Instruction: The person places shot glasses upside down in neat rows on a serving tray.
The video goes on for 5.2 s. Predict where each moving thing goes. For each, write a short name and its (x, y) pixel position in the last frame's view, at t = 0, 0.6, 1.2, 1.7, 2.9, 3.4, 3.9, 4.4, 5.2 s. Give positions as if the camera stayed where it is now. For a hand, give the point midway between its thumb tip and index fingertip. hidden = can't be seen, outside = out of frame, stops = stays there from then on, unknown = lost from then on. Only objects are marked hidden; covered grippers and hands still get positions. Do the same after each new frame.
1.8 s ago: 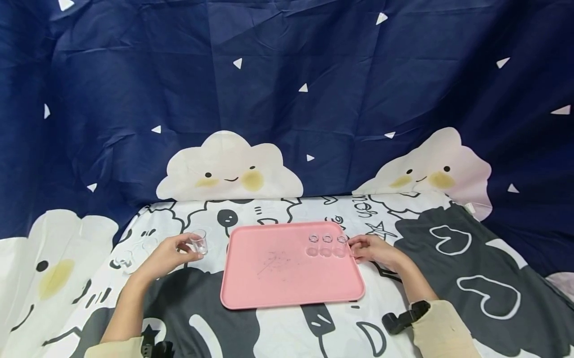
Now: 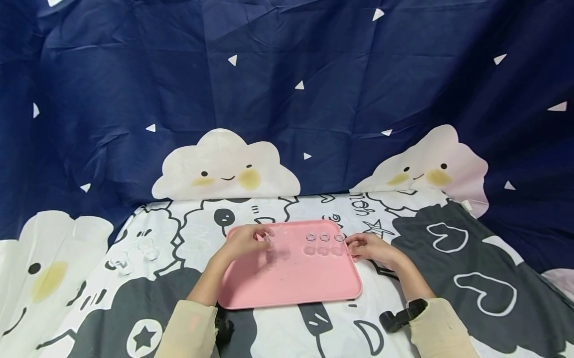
clear shot glass: (273, 235) (280, 237) (287, 241) (294, 243) stops
left hand: (278, 240) (280, 233) (297, 230) (304, 234) (296, 230) (249, 222) (192, 223) (136, 238) (134, 260)

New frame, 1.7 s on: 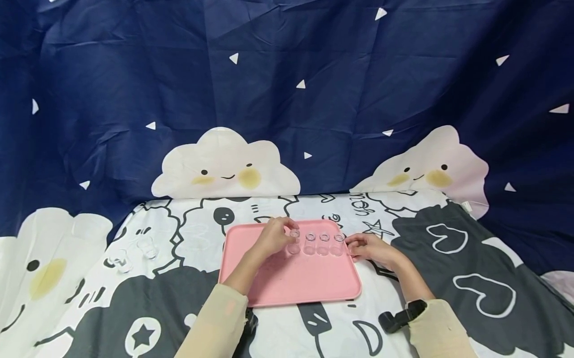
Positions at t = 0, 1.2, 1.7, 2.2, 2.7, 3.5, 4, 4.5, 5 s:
left hand: (304, 234) (296, 229) (249, 222) (191, 221) (136, 236) (133, 259) (133, 268) (134, 269) (137, 258)

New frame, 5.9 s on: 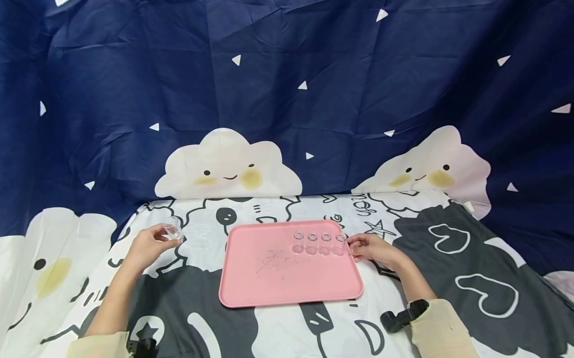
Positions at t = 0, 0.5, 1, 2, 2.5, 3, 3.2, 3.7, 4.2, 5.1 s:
clear shot glass: (173, 234) (199, 233) (223, 223) (265, 226) (275, 231) (274, 237) (277, 242) (282, 244) stops
left hand: (186, 235) (211, 237) (232, 232) (273, 234) (279, 233) (280, 232) (285, 233) (291, 236) (292, 237) (276, 230)

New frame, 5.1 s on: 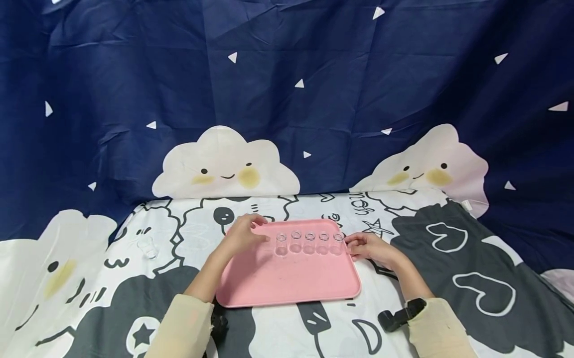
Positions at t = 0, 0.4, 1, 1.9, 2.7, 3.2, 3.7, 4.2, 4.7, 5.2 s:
clear shot glass: (148, 248) (148, 248) (148, 248) (148, 249) (148, 252) (152, 248) (165, 235) (198, 219) (234, 217) (250, 225)
left hand: (273, 230) (233, 222) (164, 223) (159, 250) (159, 254) (165, 249) (179, 237) (210, 226) (244, 225) (259, 228)

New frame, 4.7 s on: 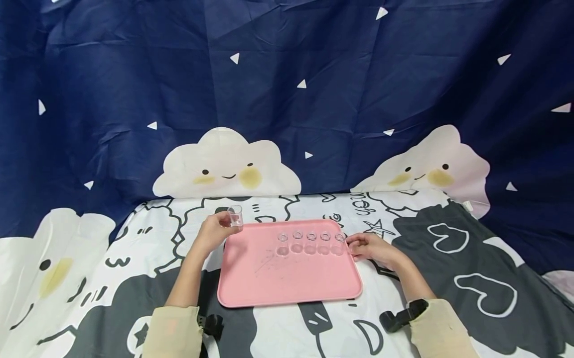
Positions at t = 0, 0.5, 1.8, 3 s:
clear shot glass: (235, 217) (251, 225) (256, 234) hidden
left hand: (245, 225) (260, 228) (257, 230) unknown

